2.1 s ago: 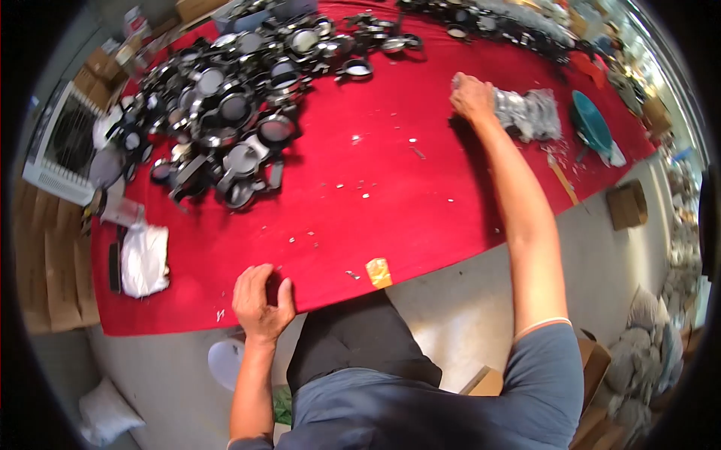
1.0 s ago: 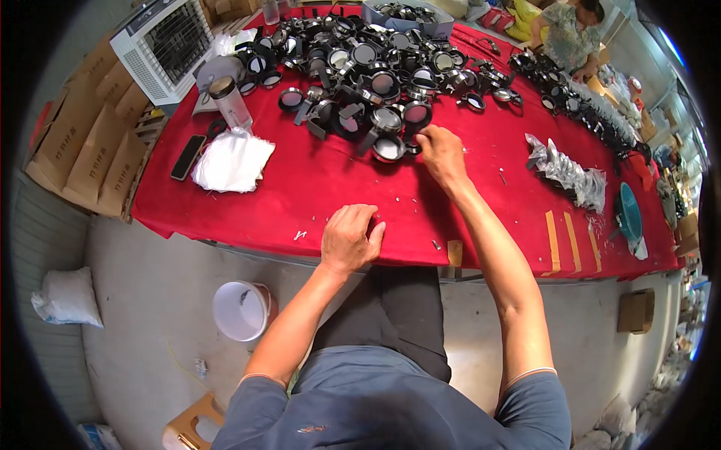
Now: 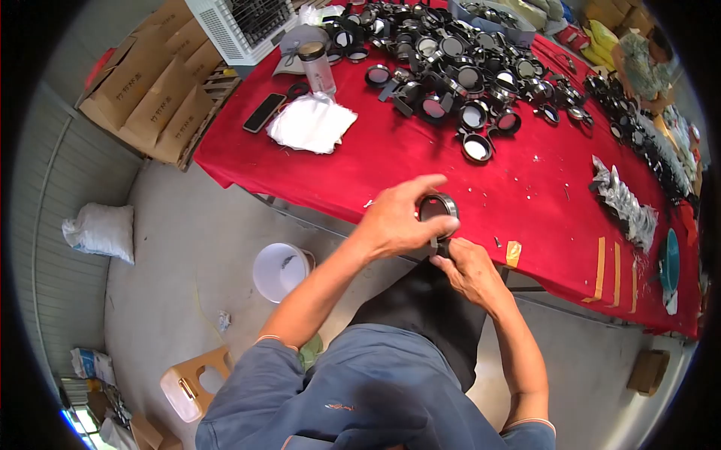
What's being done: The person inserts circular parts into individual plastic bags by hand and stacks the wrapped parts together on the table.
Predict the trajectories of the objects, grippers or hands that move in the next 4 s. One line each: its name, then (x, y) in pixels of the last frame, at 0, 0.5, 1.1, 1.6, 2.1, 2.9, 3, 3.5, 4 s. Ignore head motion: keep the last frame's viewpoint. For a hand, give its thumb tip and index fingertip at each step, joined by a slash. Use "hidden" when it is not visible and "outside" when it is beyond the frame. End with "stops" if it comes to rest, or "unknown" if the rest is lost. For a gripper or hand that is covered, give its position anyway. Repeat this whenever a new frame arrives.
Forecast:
round steel lid with black handle: (437, 213) (495, 235) (506, 197) (530, 195) (536, 194) (544, 205) (548, 207) (532, 259) (497, 252)
small clear plastic bag: hidden hidden (441, 149) (492, 220) (516, 224) (505, 223) (509, 227) (518, 239) (516, 249)
left hand: (443, 212)/(434, 176) (312, 127)/(306, 128) (407, 168)/(404, 163) (452, 236)/(449, 203) (482, 228)/(473, 209) (481, 223)/(482, 218) (484, 224)/(487, 219) (494, 220)/(496, 213) (495, 242)/(507, 236)
right hand: (437, 260)/(454, 259) (473, 273)/(468, 268) (463, 233)/(469, 211) (493, 219)/(496, 215) (509, 235)/(508, 220) (508, 229)/(507, 230) (510, 229)/(510, 227) (547, 298)/(527, 310) (482, 284)/(490, 290)

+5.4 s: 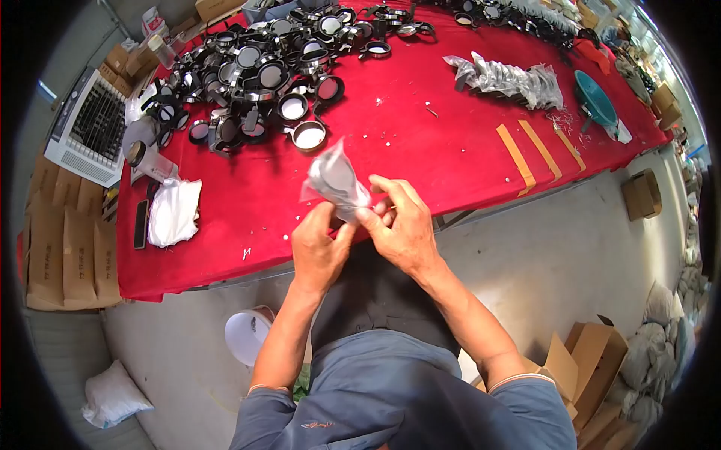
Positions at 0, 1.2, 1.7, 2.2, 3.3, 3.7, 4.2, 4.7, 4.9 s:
round steel lid with black handle: (333, 175) (474, 70) (479, 73) (458, 70) stops
round steel lid with black handle: (309, 135) (309, 135) (309, 135) (309, 133) (330, 242) (355, 224) (324, 175) (349, 164) (333, 169)
small clear plastic bag: (335, 180) (476, 71) (481, 73) (458, 69) stops
small clear plastic bag: hidden hidden hidden hidden hidden hidden (243, 199) (304, 224) (308, 215)
left hand: (351, 223)/(341, 208) (340, 209)/(330, 190) (338, 207)/(325, 190) (309, 145)/(300, 130) (203, 230)/(198, 222) (156, 219)/(156, 220) (244, 221)/(241, 223) (280, 217)/(275, 216) (299, 215)/(295, 214)
right hand: (361, 210)/(373, 189) (456, 56)/(460, 47) (453, 67)/(463, 52) (396, 146)/(402, 133) (343, 289)/(345, 285) (353, 275)/(350, 273) (293, 240)/(300, 213) (317, 221)/(322, 207) (307, 234)/(313, 218)

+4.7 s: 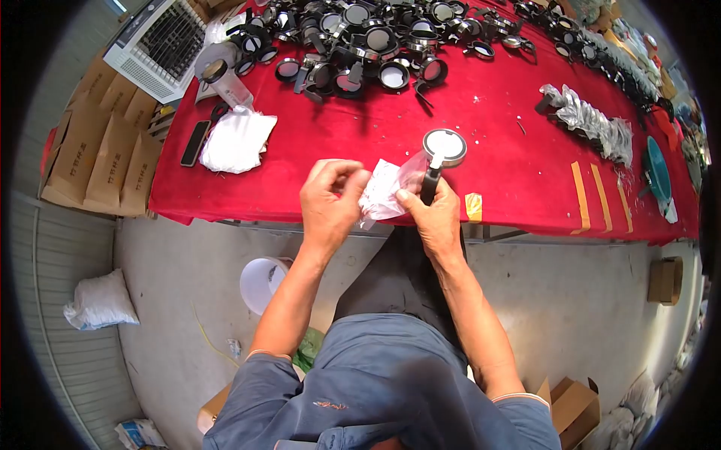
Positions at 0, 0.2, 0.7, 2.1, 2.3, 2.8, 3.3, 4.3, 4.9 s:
round steel lid with black handle: (444, 147) (428, 147) (460, 182) (428, 163) (428, 130) (485, 83) (549, 95) (543, 105) (529, 110)
small clear plastic bag: (388, 189) (395, 181) (402, 193) (427, 173) (426, 139) (481, 90) (548, 95) (542, 108) (529, 112)
row of bagged lids: (589, 123) (589, 123) (589, 123) (589, 123) (589, 123) (589, 123) (589, 123) (575, 125) (566, 130)
left hand: (367, 175)/(362, 172) (387, 179)/(383, 177) (402, 171)/(399, 166) (439, 214)/(433, 197) (444, 177)/(439, 161) (493, 112)/(491, 96) (548, 111)/(546, 104) (561, 125)/(547, 105) (522, 127)/(510, 97)
right hand: (400, 191)/(407, 179) (387, 201)/(396, 187) (442, 226)/(448, 219) (426, 223)/(425, 204) (444, 199)/(447, 177) (543, 90)/(555, 81) (560, 105)/(567, 94) (616, 126)/(617, 128) (618, 127)/(624, 130)

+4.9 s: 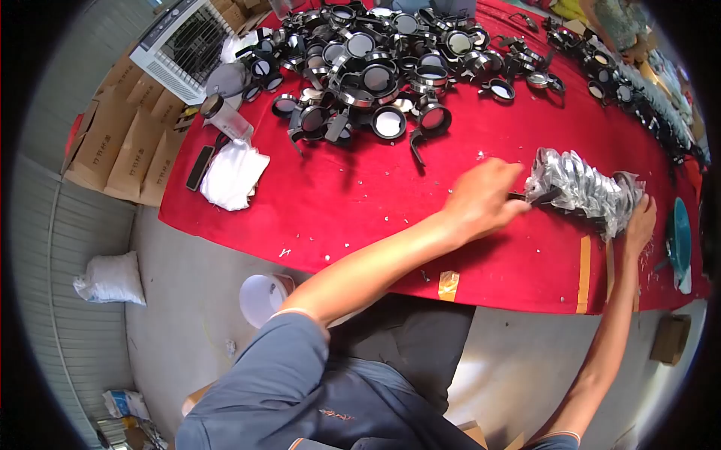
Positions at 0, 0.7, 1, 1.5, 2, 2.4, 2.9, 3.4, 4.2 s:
round steel lid with black handle: (434, 118) (418, 128) (373, 215) (369, 287) (417, 294) (395, 215) (436, 234) (445, 241) (411, 287)
small clear plastic bag: hidden hidden hidden hidden (217, 153) (344, 240) (368, 266) (382, 273) (382, 289)
left hand: (521, 203)/(513, 165) (380, 174)/(388, 174) (335, 265)/(345, 267) (230, 189)/(223, 179) (211, 176)/(212, 175) (332, 258)/(329, 255) (345, 264)/(329, 243) (357, 266)/(358, 262) (373, 280)/(366, 279)
right hand: (644, 195)/(650, 197) (425, 228)/(415, 223) (350, 274)/(338, 251) (351, 349)/(354, 338) (391, 350)/(377, 336) (355, 269)/(361, 254) (380, 275)/(390, 277) (396, 278)/(405, 280) (430, 327)/(417, 344)

